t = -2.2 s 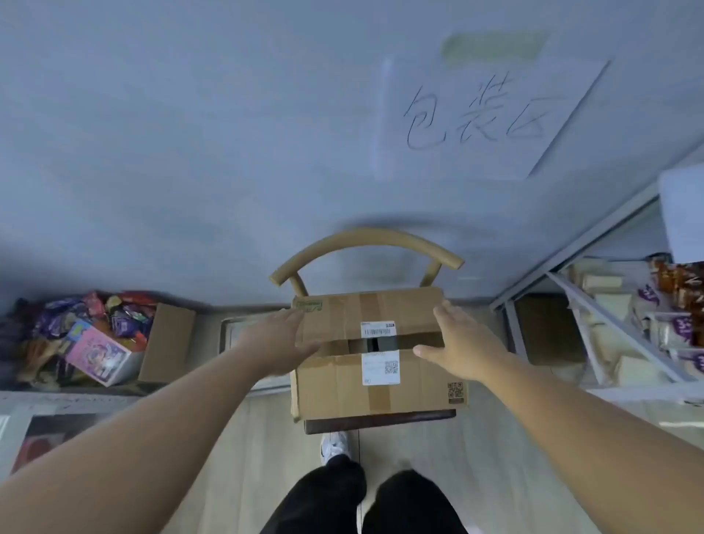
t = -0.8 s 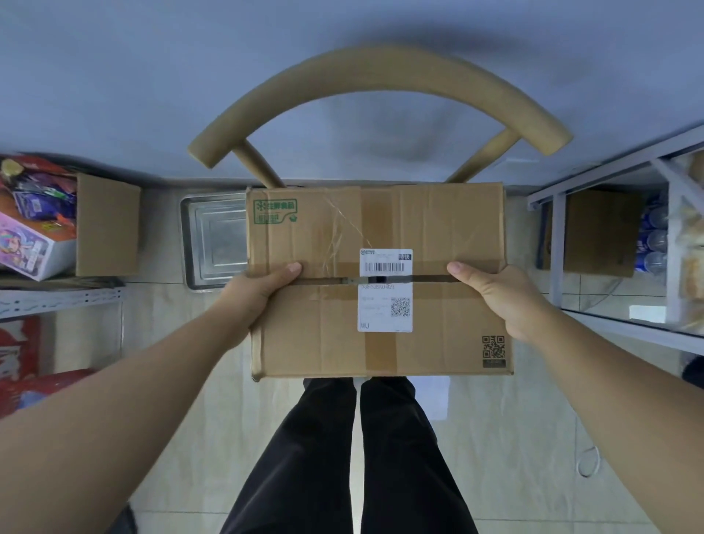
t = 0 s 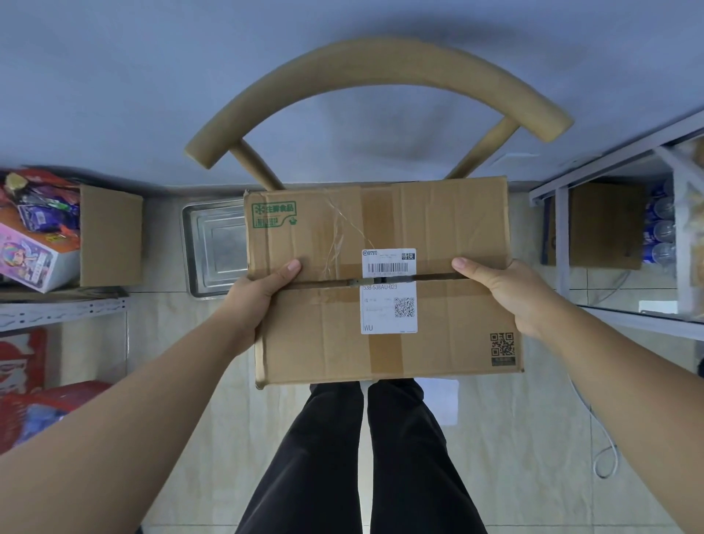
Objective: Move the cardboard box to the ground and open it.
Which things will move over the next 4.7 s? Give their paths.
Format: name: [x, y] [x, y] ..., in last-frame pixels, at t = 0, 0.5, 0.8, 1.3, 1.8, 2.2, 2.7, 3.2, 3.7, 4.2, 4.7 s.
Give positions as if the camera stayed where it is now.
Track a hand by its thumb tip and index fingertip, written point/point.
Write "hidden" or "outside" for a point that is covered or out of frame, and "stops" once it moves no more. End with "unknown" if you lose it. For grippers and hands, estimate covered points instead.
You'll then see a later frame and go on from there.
cardboard box: [383, 282] [383, 296] [315, 335] hidden hidden hidden hidden outside outside outside outside
left hand: [300, 265]/[295, 269] [278, 294]/[277, 291] [140, 382]/[164, 370] unknown
right hand: [448, 255]/[459, 262] [465, 255]/[472, 261] [403, 264]/[418, 259] unknown

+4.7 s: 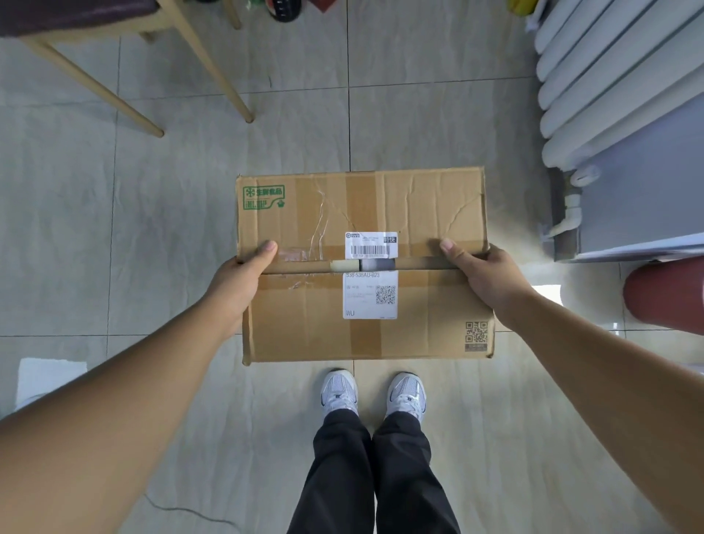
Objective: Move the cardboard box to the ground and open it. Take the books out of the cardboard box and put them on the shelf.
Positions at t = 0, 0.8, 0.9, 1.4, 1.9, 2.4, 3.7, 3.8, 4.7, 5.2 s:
cardboard box: [365, 265] [364, 321] [364, 319] [364, 279] [356, 276] [365, 270] [371, 272] stops
book stack with white and lime-green cover: hidden [328, 362] [328, 362] [328, 362] [328, 362] [328, 362] [394, 282] [397, 278] hidden [571, 404]
left hand: [275, 234]/[272, 254] [254, 340]/[278, 332] [281, 321]/[301, 318] [384, 331]/[376, 330] [354, 339]/[310, 293] [288, 310]/[247, 271] [352, 354]/[347, 305] [355, 355]/[348, 306] [367, 249]/[347, 268] [426, 292]/[415, 283]
right hand: [440, 238]/[446, 251] [457, 339]/[457, 330] [430, 327]/[438, 310] [390, 207]/[422, 131] [340, 254]/[353, 268] [438, 330]/[474, 277] [421, 288]/[428, 293] [419, 285]/[424, 290] [484, 317]/[466, 295] [460, 329]/[444, 303]

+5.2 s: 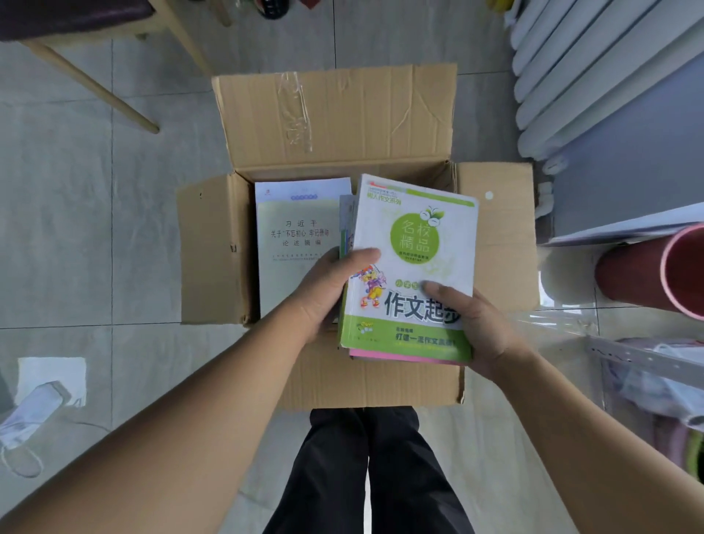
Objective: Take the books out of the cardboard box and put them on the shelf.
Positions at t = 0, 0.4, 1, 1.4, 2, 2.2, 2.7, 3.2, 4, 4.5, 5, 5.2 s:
book stack with white and lime-green cover: [410, 270] [481, 276] hidden hidden hidden hidden hidden hidden hidden hidden hidden hidden
left hand: [392, 260]/[389, 258] [409, 258]/[408, 240] unknown
right hand: [425, 293]/[416, 276] [453, 303]/[444, 271] unknown

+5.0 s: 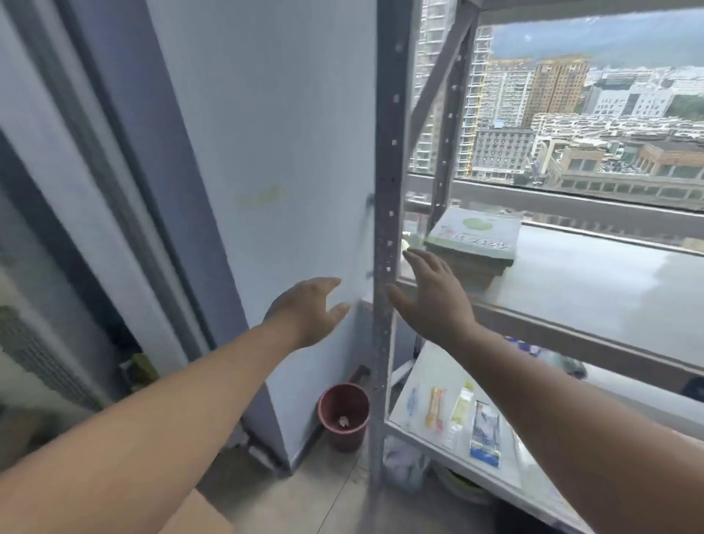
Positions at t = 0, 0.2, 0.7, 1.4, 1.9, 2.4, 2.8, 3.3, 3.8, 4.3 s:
left hand: [350, 298]/[338, 275] [206, 362]/[198, 331] outside outside outside outside outside outside outside outside
right hand: [391, 284]/[409, 252] [255, 344]/[281, 295] outside/[32, 461] outside outside outside outside outside outside outside

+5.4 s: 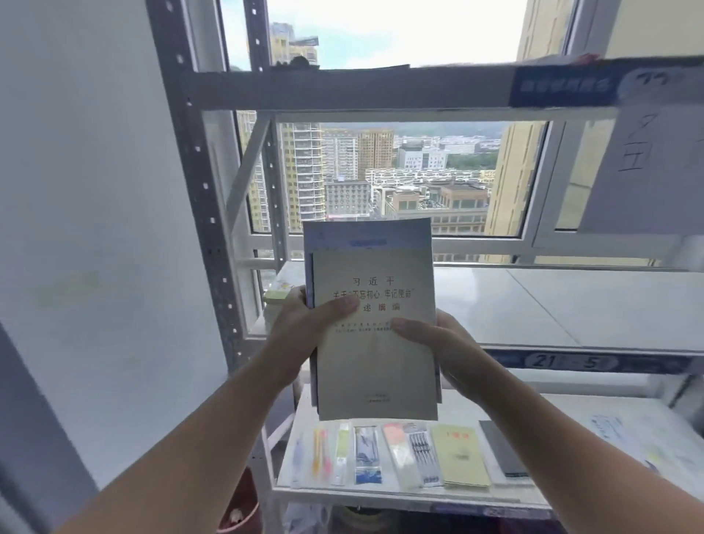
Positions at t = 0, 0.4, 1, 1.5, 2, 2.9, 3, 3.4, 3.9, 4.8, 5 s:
book stack with cream cover: [372, 325] [420, 274] [417, 267] [412, 258] [399, 274] [409, 272] [409, 272] [409, 272] hidden hidden hidden
left hand: [356, 305]/[352, 299] [407, 270]/[392, 261] [403, 273]/[384, 262] [401, 258]/[395, 274] [376, 275]/[378, 286] [370, 267]/[356, 263] [363, 269]/[347, 260] [300, 307]/[280, 291] outside outside outside
right hand: [395, 321]/[384, 316] [432, 285]/[425, 274] [420, 298]/[428, 276] [415, 270]/[411, 276] [407, 280]/[404, 291] [413, 258]/[426, 254] [402, 259]/[414, 253] [331, 297]/[335, 283] [70, 508]/[93, 458] outside outside

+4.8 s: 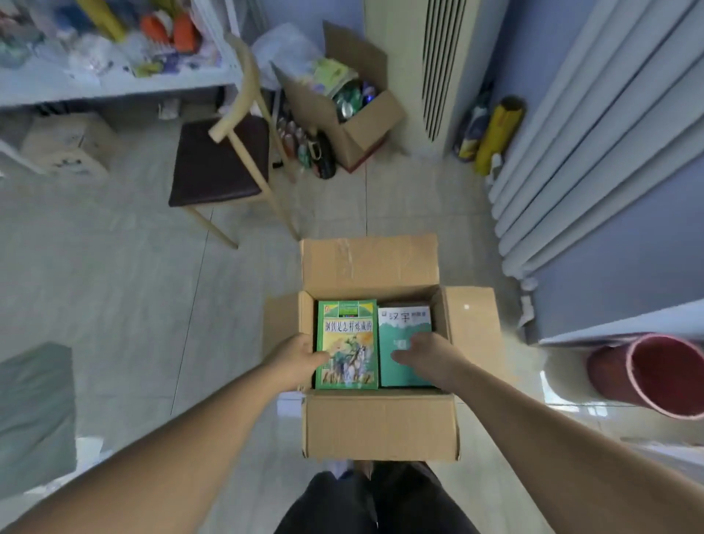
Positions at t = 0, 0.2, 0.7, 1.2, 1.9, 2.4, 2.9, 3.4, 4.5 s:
green illustrated books with horse riders: [347, 345] [347, 345] [347, 345] [348, 347] [355, 347] [356, 349] [354, 344] [352, 227] hidden
left hand: [328, 355]/[320, 353] [333, 345]/[313, 339] [347, 341]/[320, 336] [336, 341]/[324, 338] [352, 325]/[327, 335] [349, 327]/[336, 326] [344, 319]/[344, 327] [334, 198]/[336, 204] unknown
right hand: [390, 353]/[408, 355] [379, 360]/[391, 361] [359, 365]/[367, 363] [354, 365]/[364, 366] [356, 363]/[375, 366] [357, 359]/[378, 364] [358, 349]/[381, 355] [360, 232]/[392, 231] unknown

